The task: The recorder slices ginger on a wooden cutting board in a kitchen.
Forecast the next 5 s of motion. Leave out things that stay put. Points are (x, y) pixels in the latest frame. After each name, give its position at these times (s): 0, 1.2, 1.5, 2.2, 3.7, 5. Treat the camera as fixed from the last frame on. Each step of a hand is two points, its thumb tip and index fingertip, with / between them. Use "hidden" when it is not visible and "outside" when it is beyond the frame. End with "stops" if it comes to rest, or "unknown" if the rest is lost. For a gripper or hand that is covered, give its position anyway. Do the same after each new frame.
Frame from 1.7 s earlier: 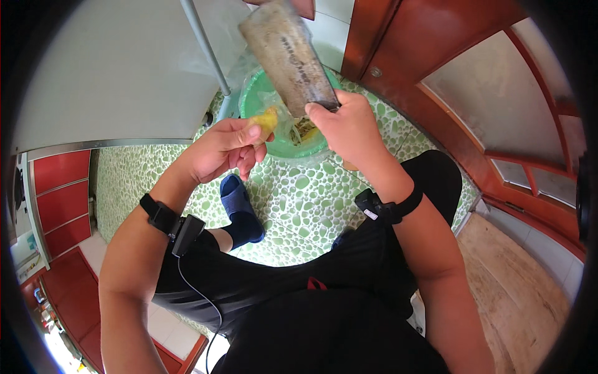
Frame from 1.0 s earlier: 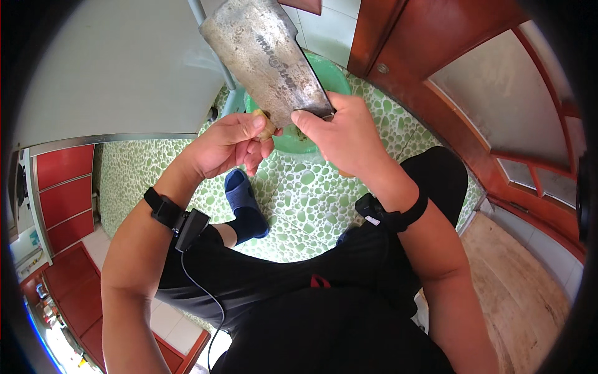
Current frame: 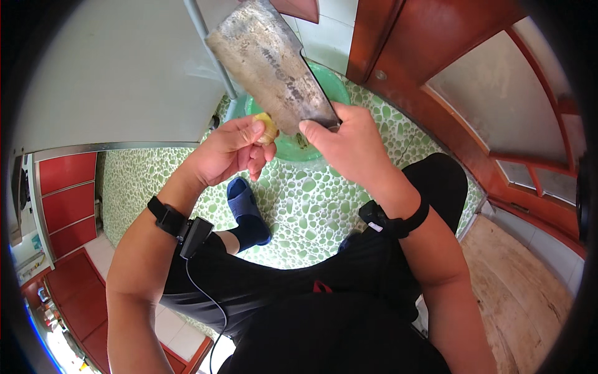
cleaver with wooden handle: (275, 71) (288, 70) (280, 73) (279, 76) (278, 79) (295, 72)
left hand: (258, 116)/(272, 135) (273, 137)/(268, 146) (271, 144)/(265, 143) (268, 133)/(262, 148) (269, 152)/(264, 143) (260, 149)/(265, 131)

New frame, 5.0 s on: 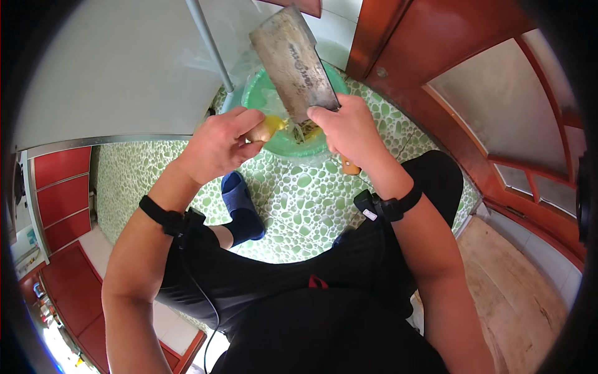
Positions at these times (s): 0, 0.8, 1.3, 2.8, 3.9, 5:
piece of ginger: (266, 128) (253, 117) (253, 122) (254, 127) (267, 119) (267, 126)
cleaver with wooden handle: (295, 67) (289, 64) (283, 67) (276, 63) (291, 58) (281, 64)
left hand: (256, 145)/(262, 126) (252, 129)/(256, 116) (248, 137)/(263, 118) (248, 108)/(260, 140) (270, 130)/(266, 120) (283, 144)/(278, 122)
right hand: (310, 112)/(313, 120) (308, 111)/(314, 116) (307, 115)/(314, 124) (302, 119)/(305, 120) (315, 113)/(315, 112) (306, 123)/(307, 120)

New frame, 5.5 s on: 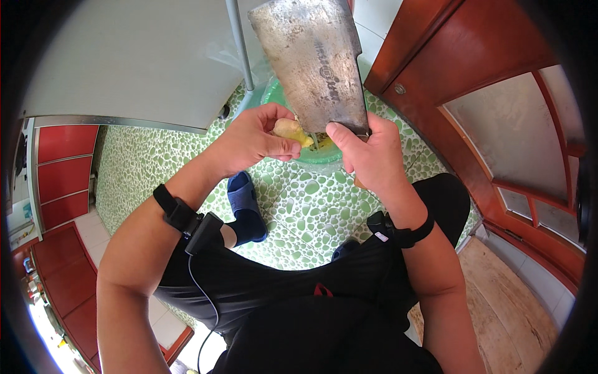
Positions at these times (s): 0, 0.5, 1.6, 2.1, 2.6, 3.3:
piece of ginger: (292, 132) (292, 129) (288, 189) (301, 114) (300, 88) (325, 106)
cleaver with wooden handle: (311, 68) (320, 64) (300, 104) (276, 167) (291, 161) (307, 93)
left hand: (299, 146)/(300, 121) (296, 131)/(292, 140) (281, 194)/(283, 189) (296, 102)/(311, 118) (297, 91)/(303, 86) (320, 123)/(315, 98)
right hand: (331, 129)/(331, 122) (337, 123)/(338, 122) (345, 147)/(341, 124) (325, 172)/(307, 157) (332, 182)/(316, 166) (348, 154)/(348, 147)

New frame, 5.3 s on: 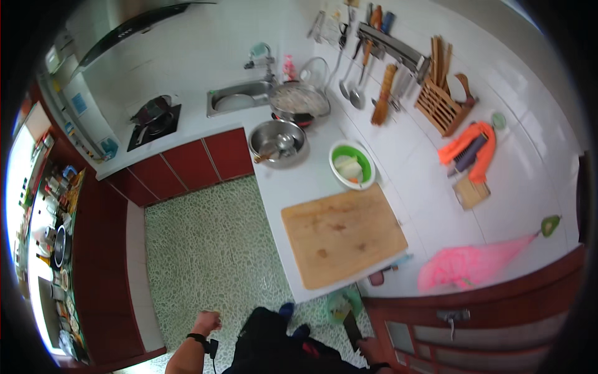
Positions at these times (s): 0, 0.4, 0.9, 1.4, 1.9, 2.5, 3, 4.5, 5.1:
piece of ginger: hidden hidden (170, 252) (193, 191) (221, 138) (240, 107) (252, 97) (257, 85) (252, 94)
cleaver with wooden handle: (352, 330) (372, 298) (342, 259) (342, 267) (337, 260) stops
left hand: (219, 317)/(219, 319) (203, 303)/(201, 304) (172, 250)/(172, 250) (192, 194)/(193, 194) (219, 138)/(222, 140) (242, 103)/(243, 108) (254, 92)/(257, 97) (259, 83)/(262, 86) (256, 91)/(255, 94)
right hand: (357, 343)/(358, 348) (362, 331)/(374, 319) (337, 289)/(345, 276) (338, 295)/(344, 283) (303, 184)/(301, 174) (232, 128)/(231, 129) (245, 114)/(243, 115) (274, 88)/(283, 85) (273, 91)/(283, 87)

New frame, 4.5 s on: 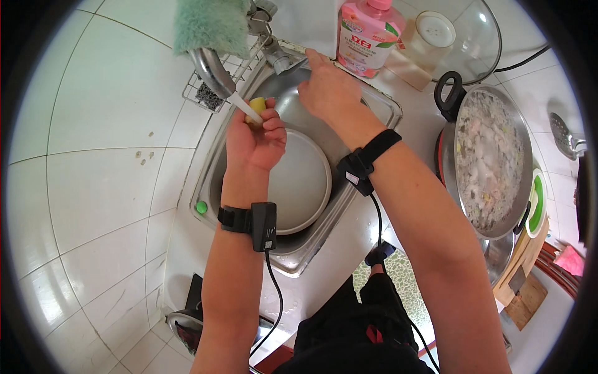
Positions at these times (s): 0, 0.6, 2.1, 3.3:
piece of ginger: (256, 109) (268, 140) (279, 136) hidden
metal faucet lever: (292, 65) (293, 65) (294, 65) (308, 67)
left hand: (251, 101)/(271, 101) (267, 123)/(273, 133) (269, 123)/(284, 123) (274, 176)/(275, 180)
right hand: (307, 83)/(314, 52) (310, 88)/(315, 57) (310, 90)/(317, 54) (324, 169)/(316, 154)

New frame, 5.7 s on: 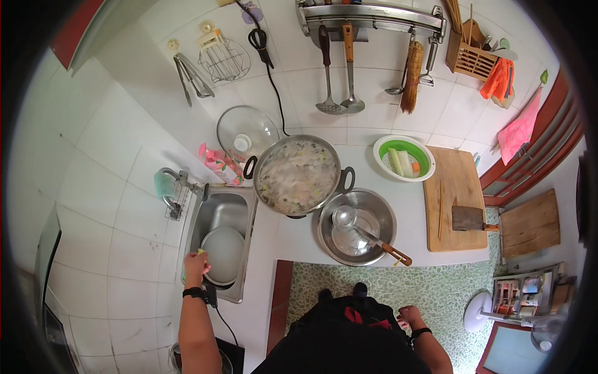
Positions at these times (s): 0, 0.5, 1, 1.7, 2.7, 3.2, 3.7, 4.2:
piece of ginger: (201, 253) (208, 257) (213, 260) (221, 264) (211, 242) (207, 253) (292, 225) (438, 210)
left hand: (205, 253)/(200, 254) (212, 259)/(206, 259) (215, 268)/(211, 263) (218, 260)/(216, 257) (210, 248)/(210, 247) (210, 252)/(206, 252) (301, 229)/(289, 225) (441, 215)/(435, 206)
right hand: (400, 312)/(397, 315) (402, 314)/(398, 316) (401, 315)/(397, 318) (401, 317)/(397, 318) (394, 322)/(390, 323) (402, 319)/(396, 319) (428, 298)/(422, 298) (456, 287)/(451, 285)

